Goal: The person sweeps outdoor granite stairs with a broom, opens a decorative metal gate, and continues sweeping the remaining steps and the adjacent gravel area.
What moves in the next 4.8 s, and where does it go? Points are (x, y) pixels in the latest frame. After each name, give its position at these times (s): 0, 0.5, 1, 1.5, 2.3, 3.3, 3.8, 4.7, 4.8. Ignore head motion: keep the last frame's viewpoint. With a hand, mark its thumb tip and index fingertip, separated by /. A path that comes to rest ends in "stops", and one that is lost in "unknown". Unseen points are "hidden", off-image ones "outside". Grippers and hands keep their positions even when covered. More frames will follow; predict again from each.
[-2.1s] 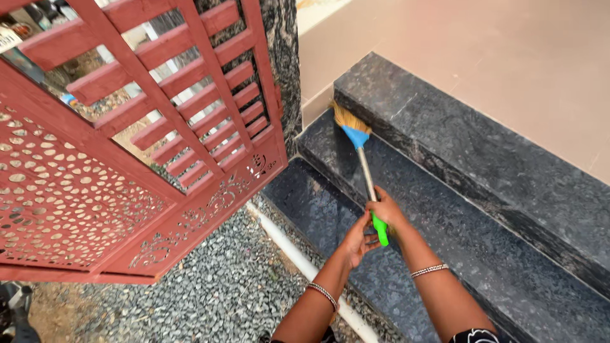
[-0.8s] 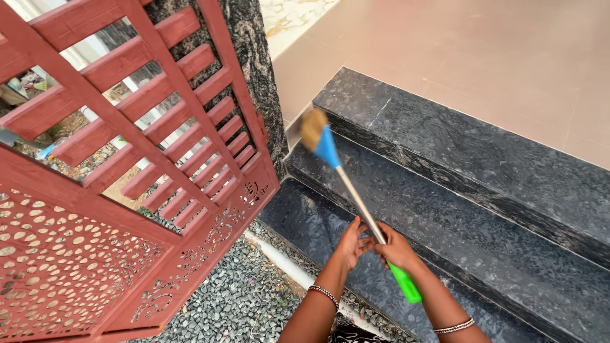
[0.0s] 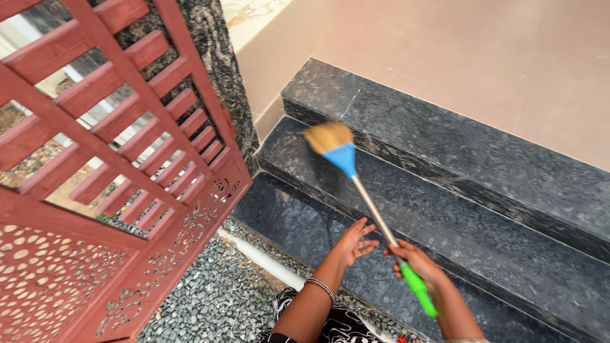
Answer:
broom with blue collar and green grip: (374, 212) (332, 235) (382, 265) outside outside (304, 281) (284, 263) (297, 300) (299, 314)
left hand: (362, 221)/(365, 222) (347, 237)/(329, 230) (395, 285)/(378, 264) outside/(430, 332) outside (302, 310)/(303, 302) (286, 314)/(291, 303) (305, 318)/(305, 313) (312, 319)/(310, 314)
right hand: (390, 248)/(384, 243) (358, 274)/(354, 282) (413, 320)/(408, 319) outside outside (302, 302)/(301, 316) (283, 278)/(284, 288) (314, 326)/(319, 335) (326, 334)/outside

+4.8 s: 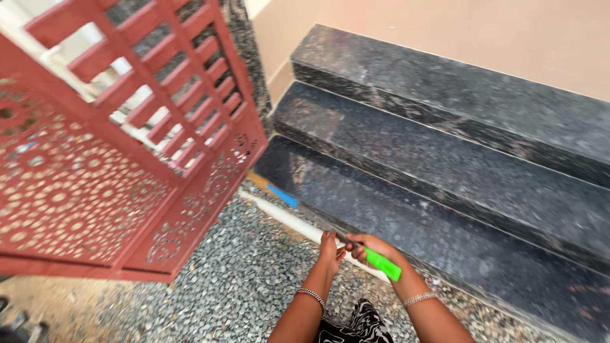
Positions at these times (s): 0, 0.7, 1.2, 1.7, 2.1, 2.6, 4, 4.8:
broom with blue collar and green grip: (322, 226) (573, 326) (594, 328) outside (561, 189) (475, 84) outside outside
left hand: (333, 231)/(332, 231) (521, 316)/(521, 310) (551, 326)/(555, 325) (555, 308)/(560, 310) (542, 199)/(556, 217) (485, 99)/(482, 109) outside outside
right hand: (347, 235)/(351, 245) outside outside/(590, 333) (607, 318)/(604, 325) (540, 221)/(533, 228) (514, 131)/(505, 125) outside outside

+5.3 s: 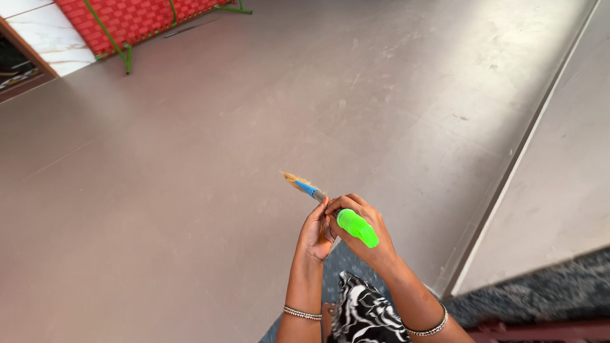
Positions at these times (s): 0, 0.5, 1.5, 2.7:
broom with blue collar and green grip: (326, 202) (325, 154) (373, 48) outside
left hand: (323, 199)/(335, 201) (326, 152)/(335, 153) (372, 44)/(377, 63) (437, 2)/outside
right hand: (330, 219)/(330, 211) (322, 154)/(325, 148) (372, 45)/(374, 42) outside

